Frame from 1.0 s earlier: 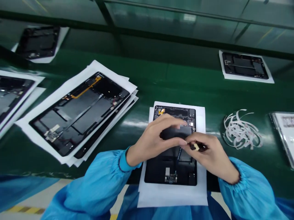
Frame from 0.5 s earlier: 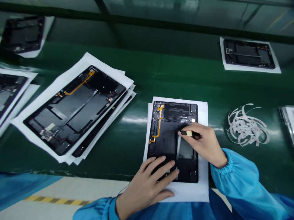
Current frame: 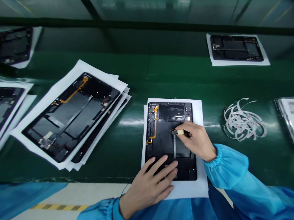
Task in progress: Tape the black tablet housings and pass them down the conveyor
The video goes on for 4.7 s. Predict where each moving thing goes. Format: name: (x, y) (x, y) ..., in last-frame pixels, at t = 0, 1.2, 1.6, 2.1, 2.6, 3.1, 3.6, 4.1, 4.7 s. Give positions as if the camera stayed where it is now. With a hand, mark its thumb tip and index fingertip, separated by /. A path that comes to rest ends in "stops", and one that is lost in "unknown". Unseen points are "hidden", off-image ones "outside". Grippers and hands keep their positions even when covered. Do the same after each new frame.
black tweezers with cream tape grip: (181, 132) (179, 132) (178, 132) (177, 133) (178, 133) (214, 121) (195, 122) (195, 122) (186, 124)
left hand: (174, 186)/(176, 172) (174, 186)/(176, 172) (175, 187)/(176, 172) (175, 191)/(177, 168) (174, 179)/(177, 149) (174, 161)/(176, 139) (173, 140)/(175, 126) (169, 132)/(167, 113) (168, 127)/(163, 110)
right hand: (179, 130)/(174, 133) (183, 132)/(174, 132) (183, 131)/(174, 131) (181, 131)/(174, 131) (182, 131)/(171, 124) (194, 117)/(193, 117) (190, 121)/(186, 121) (189, 121)/(186, 122) (185, 123)/(179, 117)

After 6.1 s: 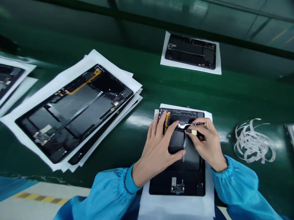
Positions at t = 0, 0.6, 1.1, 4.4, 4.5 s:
black tweezers with cream tape grip: (194, 132) (192, 131) (193, 156) (249, 152) (239, 146)
left hand: (181, 148)/(177, 122) (181, 137)/(177, 119) (150, 151)/(149, 153) (188, 212)/(189, 214) (192, 155)/(194, 149)
right hand: (191, 131)/(187, 130) (190, 130)/(185, 128) (188, 147)/(185, 137) (227, 148)/(224, 144) (218, 142)/(218, 139)

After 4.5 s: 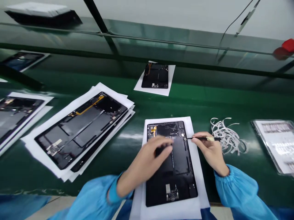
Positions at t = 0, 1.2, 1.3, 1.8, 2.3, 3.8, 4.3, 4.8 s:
black tweezers with cream tape grip: (208, 139) (200, 137) (200, 137) (199, 138) (205, 138) (190, 216) (191, 159) (238, 146)
white tape backing strip: hidden hidden hidden hidden hidden (179, 178) (181, 167) (227, 140)
left hand: (170, 149)/(174, 145) (176, 137)/(177, 139) (176, 137)/(177, 139) (175, 137)/(177, 139) (176, 135)/(177, 137) (177, 189)/(187, 194) unknown
right hand: (193, 138)/(194, 136) (186, 137)/(186, 137) (186, 137)/(186, 137) (187, 137)/(186, 138) (191, 138)/(191, 138) (195, 201)/(181, 183) (192, 155)/(184, 153) (233, 144)/(232, 137)

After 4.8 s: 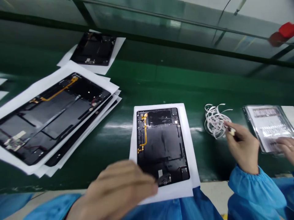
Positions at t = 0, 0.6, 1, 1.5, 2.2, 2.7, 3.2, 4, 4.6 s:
black tweezers with cream tape grip: (232, 131) (182, 171) (181, 171) (181, 171) (180, 170) (174, 184) (176, 136) (184, 128) (195, 140)
left hand: (152, 198)/(166, 195) (166, 127)/(165, 127) (166, 126)/(166, 127) (166, 126)/(166, 127) (166, 127)/(166, 127) (165, 128)/(166, 120) (132, 138)/(130, 140) (135, 153)/(134, 158) (136, 150)/(136, 152)
right hand: (228, 130)/(226, 123) (184, 163)/(172, 155) (185, 163)/(172, 155) (184, 163)/(172, 155) (184, 161)/(172, 154) (172, 179)/(166, 165) (176, 131)/(167, 126) (183, 128)/(179, 120) (185, 137)/(190, 144)

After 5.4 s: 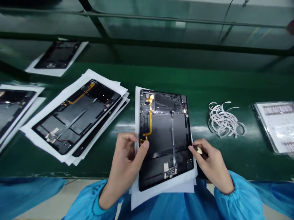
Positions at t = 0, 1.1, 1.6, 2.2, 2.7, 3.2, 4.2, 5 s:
black tablet housing on white sheet: (165, 138) (164, 116) (167, 117) (168, 120) (160, 93) (143, 85) (107, 67) (107, 67)
black tweezers with cream tape grip: (199, 150) (188, 131) (192, 133) (194, 132) (196, 125) (195, 124) (179, 131) (174, 170)
left hand: (146, 140)/(136, 143) (148, 125)/(137, 126) (149, 121)/(139, 122) (152, 124)/(145, 124) (147, 97)/(136, 84) unknown
right hand: (191, 147)/(192, 148) (179, 132)/(193, 115) (181, 132)/(191, 116) (179, 134)/(183, 125) (186, 123)/(191, 119) (190, 121)/(189, 127) (172, 131)/(169, 127) (179, 158)/(165, 155)

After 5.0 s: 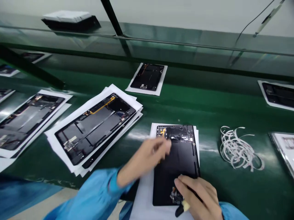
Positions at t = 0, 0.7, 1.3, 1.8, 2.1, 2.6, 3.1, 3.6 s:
black tweezers with cream tape grip: (185, 206) outside outside (262, 163) (211, 172) (189, 151) (185, 151) (183, 151)
white tape backing strip: hidden hidden (190, 207) (244, 155) hidden hidden hidden hidden

